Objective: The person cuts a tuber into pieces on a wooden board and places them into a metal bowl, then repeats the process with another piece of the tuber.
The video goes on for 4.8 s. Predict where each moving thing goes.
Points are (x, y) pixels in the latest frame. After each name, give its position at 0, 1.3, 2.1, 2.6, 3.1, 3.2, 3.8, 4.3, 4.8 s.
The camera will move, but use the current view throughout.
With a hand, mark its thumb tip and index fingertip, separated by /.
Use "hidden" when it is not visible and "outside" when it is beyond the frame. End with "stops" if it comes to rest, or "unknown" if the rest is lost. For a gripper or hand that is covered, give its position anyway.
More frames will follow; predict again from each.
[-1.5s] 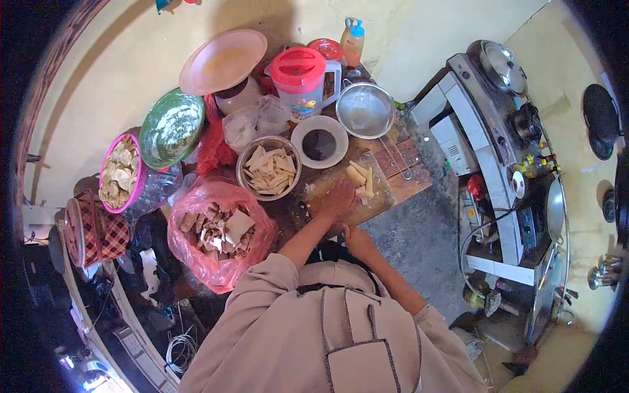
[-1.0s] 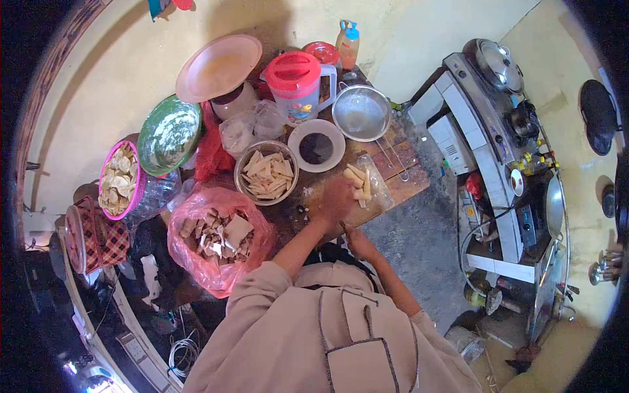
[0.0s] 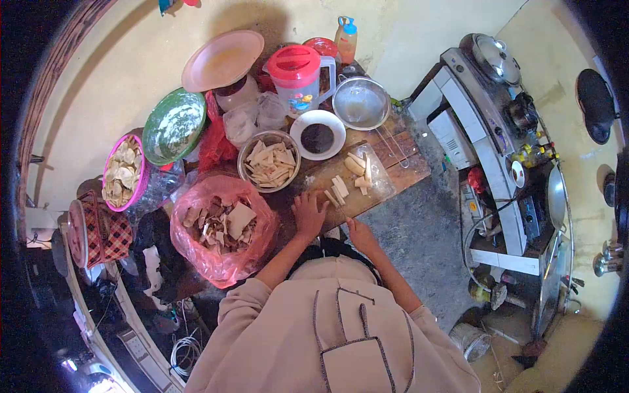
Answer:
kitchen knife: (344, 213) (338, 205) (338, 206) (337, 205) (368, 195) (369, 196) (365, 196) (366, 188) (372, 181)
bunch of cut tuber strips: (338, 190) (338, 190) (338, 190) (338, 190) (340, 195) (338, 197) (340, 196) (304, 179) (258, 157)
left hand: (325, 203)/(317, 194) (320, 209)/(328, 193) (320, 212)/(327, 196) (327, 205)/(321, 187) (331, 202)/(344, 181) (330, 203)/(344, 183) (336, 201)/(337, 188) (333, 192)/(333, 183) (292, 154)/(292, 142)
right hand: (349, 219)/(350, 225) (348, 216)/(350, 222) (346, 220)/(351, 226) (350, 217)/(353, 236) (376, 210)/(374, 231) (376, 211)/(375, 228) (373, 213)/(373, 230) (375, 204)/(373, 222) (380, 195)/(378, 215)

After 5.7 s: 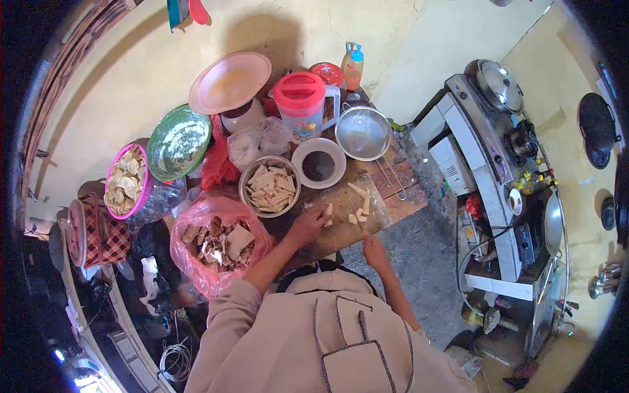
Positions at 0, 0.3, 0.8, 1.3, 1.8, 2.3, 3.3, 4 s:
kitchen knife: (361, 223) (344, 230) (332, 223) (331, 223) (332, 226) (332, 225) (343, 245) (343, 235)
left hand: (324, 227)/(329, 215) (330, 227)/(326, 202) (323, 226)/(322, 205) (321, 227)/(325, 208) (324, 225)/(329, 211) (325, 221)/(327, 208) (362, 227)/(360, 211) (345, 209)/(341, 200)
right hand: (365, 233)/(365, 240) (346, 240)/(349, 242) (338, 238)/(338, 239) (336, 240)/(335, 245) (337, 235)/(335, 239) (334, 231)/(333, 238) (342, 250)/(345, 250) (346, 244)/(347, 253)

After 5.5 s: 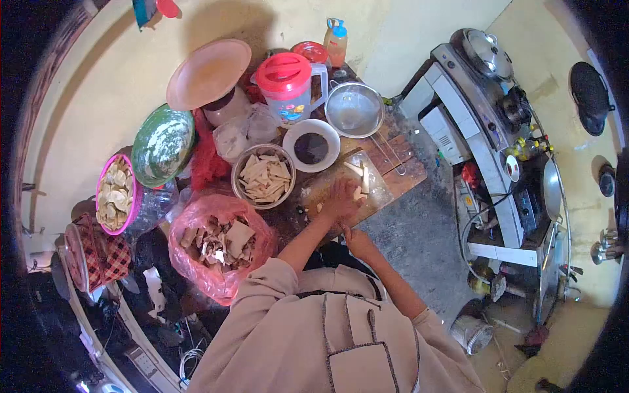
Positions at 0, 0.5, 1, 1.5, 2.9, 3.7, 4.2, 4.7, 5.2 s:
left hand: (364, 202)/(354, 185) (361, 204)/(353, 185) (357, 205)/(352, 192) (328, 220)/(316, 209) (318, 217)/(307, 208) (314, 187)/(313, 184) (321, 183)/(319, 179) (323, 180)/(321, 177) (345, 194)/(338, 185)

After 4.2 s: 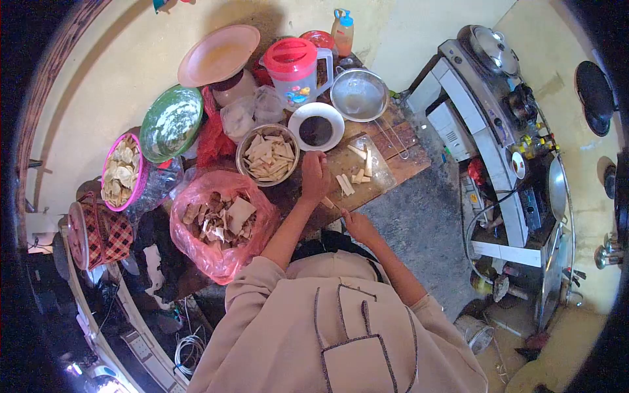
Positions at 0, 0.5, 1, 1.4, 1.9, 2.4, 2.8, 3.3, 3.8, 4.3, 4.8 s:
left hand: (323, 161)/(322, 157) (325, 158)/(324, 155) (347, 175)/(341, 166) (344, 174)/(339, 167) (346, 176)/(340, 168) (347, 179)/(342, 167) (332, 166)/(331, 162) (323, 206)/(313, 197) (324, 206)/(314, 194) (328, 184)/(323, 177) (352, 177)/(344, 167)

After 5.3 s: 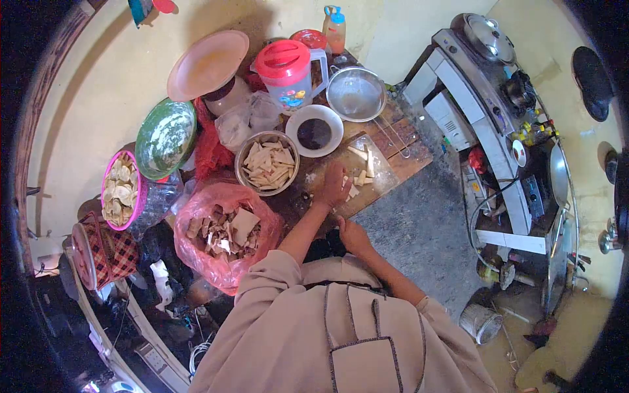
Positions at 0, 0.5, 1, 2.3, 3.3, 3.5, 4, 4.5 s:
kitchen knife: (334, 213) (331, 215) (344, 203) (334, 209) (341, 213) (342, 206) (347, 203) (344, 201)
left hand: (351, 180)/(343, 171) (348, 185)/(343, 177) (319, 193)/(316, 187) (319, 190)/(318, 178) (352, 174)/(348, 169) (335, 180)/(332, 176) (326, 197)/(323, 185) (333, 168)/(333, 161)
right hand: (340, 219)/(342, 228) (335, 223)/(342, 230) (349, 211)/(348, 226) (342, 217)/(343, 229) (343, 215)/(345, 227) (348, 213)/(351, 228) (351, 210)/(353, 221) (351, 210)/(352, 222)

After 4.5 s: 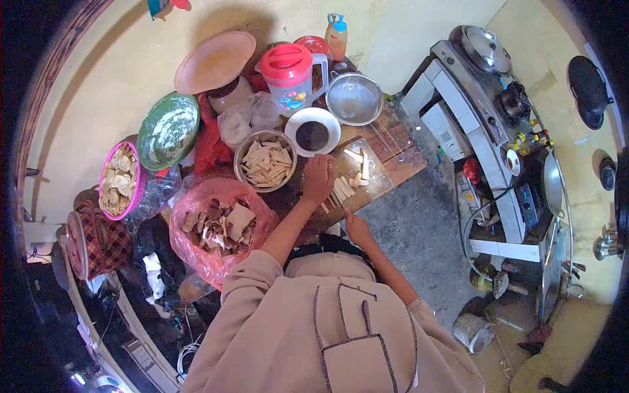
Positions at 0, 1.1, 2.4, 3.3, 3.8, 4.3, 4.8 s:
kitchen knife: (339, 201) (345, 211) (345, 198) (342, 196) (343, 197) (349, 194) (350, 191)
left hand: (330, 167)/(330, 160) (367, 192)/(366, 180) (327, 202)/(332, 183) (329, 200)/(337, 183) (330, 198)/(336, 183) (324, 191)/(327, 172) (330, 197)/(339, 182)
right hand: (345, 210)/(347, 223) (345, 212)/(346, 222) (351, 208)/(352, 219) (349, 207)/(350, 215) (347, 207)/(351, 220) (358, 208)/(360, 224) (359, 203)/(360, 217)

